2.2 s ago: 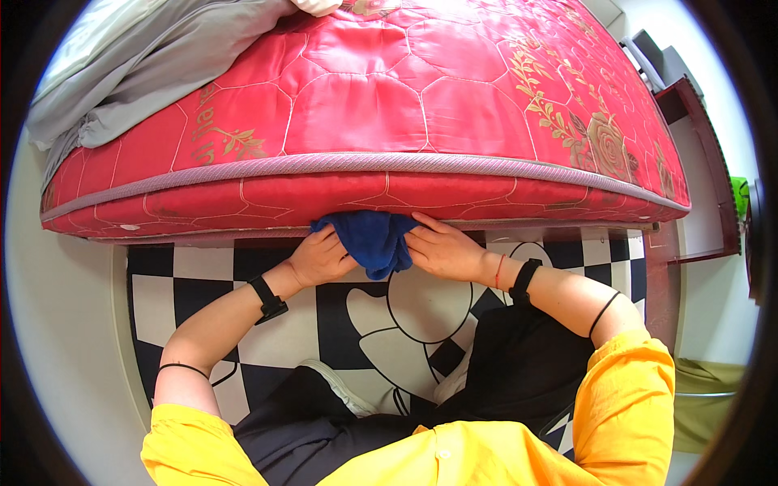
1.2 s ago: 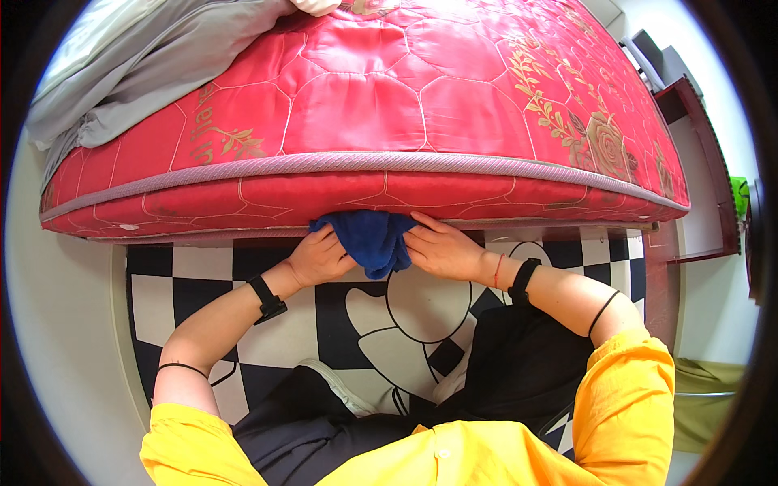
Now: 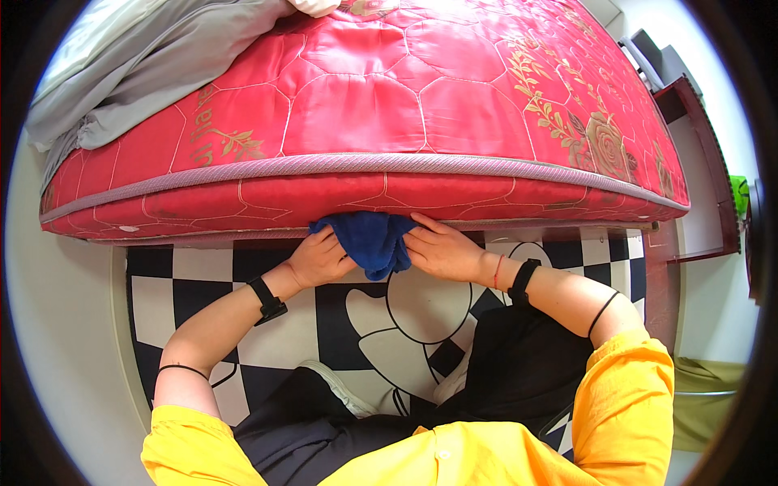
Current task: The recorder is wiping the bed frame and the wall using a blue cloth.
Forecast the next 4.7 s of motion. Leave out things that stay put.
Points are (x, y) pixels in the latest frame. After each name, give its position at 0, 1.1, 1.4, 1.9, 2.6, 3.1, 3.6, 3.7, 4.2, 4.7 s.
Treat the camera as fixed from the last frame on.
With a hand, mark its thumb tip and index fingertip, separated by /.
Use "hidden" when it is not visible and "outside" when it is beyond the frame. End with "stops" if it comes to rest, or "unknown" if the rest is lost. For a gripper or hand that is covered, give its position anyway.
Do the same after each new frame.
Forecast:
blue cloth: (370, 242) (369, 241) (370, 241) (369, 241) (369, 241) (370, 241) (360, 248) (359, 257) (359, 156) (444, 153)
left hand: (353, 259)/(365, 244) (352, 259)/(363, 244) (353, 258)/(364, 244) (353, 257)/(367, 242) (353, 259)/(365, 243) (352, 259)/(365, 243) (350, 272)/(362, 255) (348, 274)/(343, 243) (406, 187)/(377, 85) (521, 209)/(548, 124)
right hand: (421, 257)/(409, 247) (420, 257)/(409, 248) (420, 257)/(410, 248) (421, 257)/(411, 247) (420, 257)/(409, 248) (418, 261)/(409, 246) (400, 262)/(417, 253) (418, 246)/(435, 250) (465, 203)/(468, 119) (529, 202)/(557, 146)

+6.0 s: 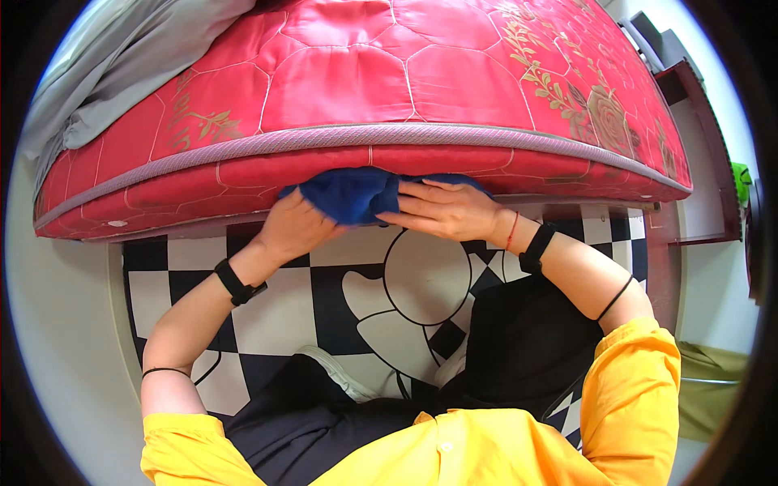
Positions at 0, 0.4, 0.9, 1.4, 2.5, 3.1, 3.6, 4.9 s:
blue cloth: (367, 196) (366, 223) (292, 229) (271, 233) (346, 231) (447, 217) (471, 221) (294, 217)
left hand: (339, 219)/(350, 190) (341, 236)/(360, 217) (263, 246)/(272, 236) (240, 253)/(246, 244) (290, 246)/(304, 236) (382, 234)/(400, 222) (434, 230)/(450, 220) (273, 236)/(263, 196)
right hand: (418, 219)/(383, 218) (419, 240)/(386, 240) (347, 242)/(317, 234) (335, 249)/(318, 225) (393, 224)/(389, 216) (528, 204)/(536, 204) (518, 216)/(507, 197) (335, 251)/(371, 201)

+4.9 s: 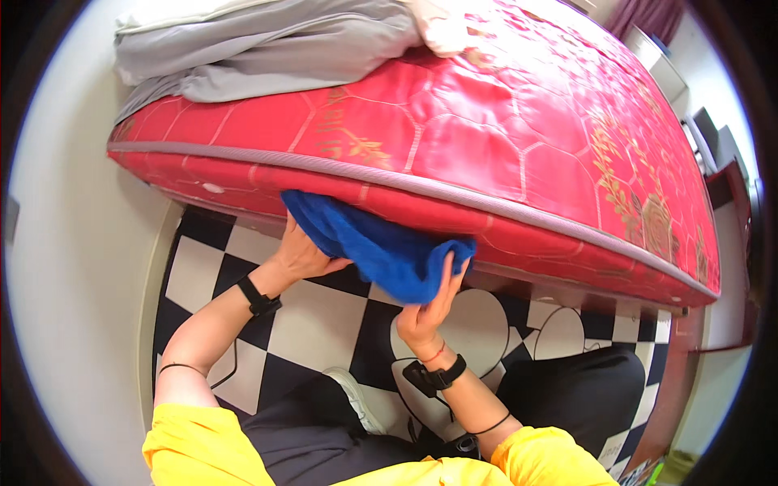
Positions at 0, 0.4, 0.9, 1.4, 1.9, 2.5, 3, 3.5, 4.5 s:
blue cloth: (383, 248) (371, 189) (309, 179) (304, 197) (312, 178) hidden hidden hidden hidden
left hand: (350, 258)/(356, 220) (373, 235)/(366, 171) (314, 200)/(309, 142) (321, 217)/(304, 165) (302, 189)/(307, 185) unknown
right hand: (415, 288)/(459, 255) (418, 195)/(423, 142) (325, 178)/(329, 132) (319, 197)/(299, 171) (337, 179)/(325, 168) unknown

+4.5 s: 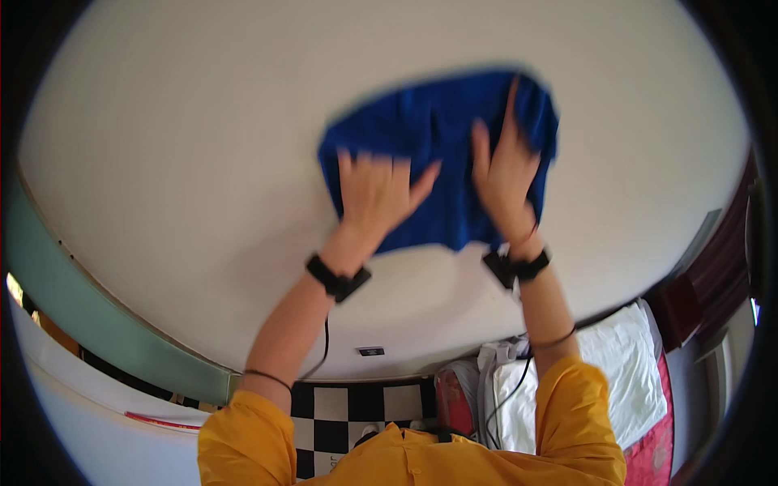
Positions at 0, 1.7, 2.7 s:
blue cloth: (442, 152) (602, 162) (465, 310)
left hand: (430, 168)/(394, 177) (598, 182)/(598, 155) (432, 322)/(442, 314)
right hand: (468, 133)/(503, 99) (632, 130)/(656, 115) (477, 302)/(508, 291)

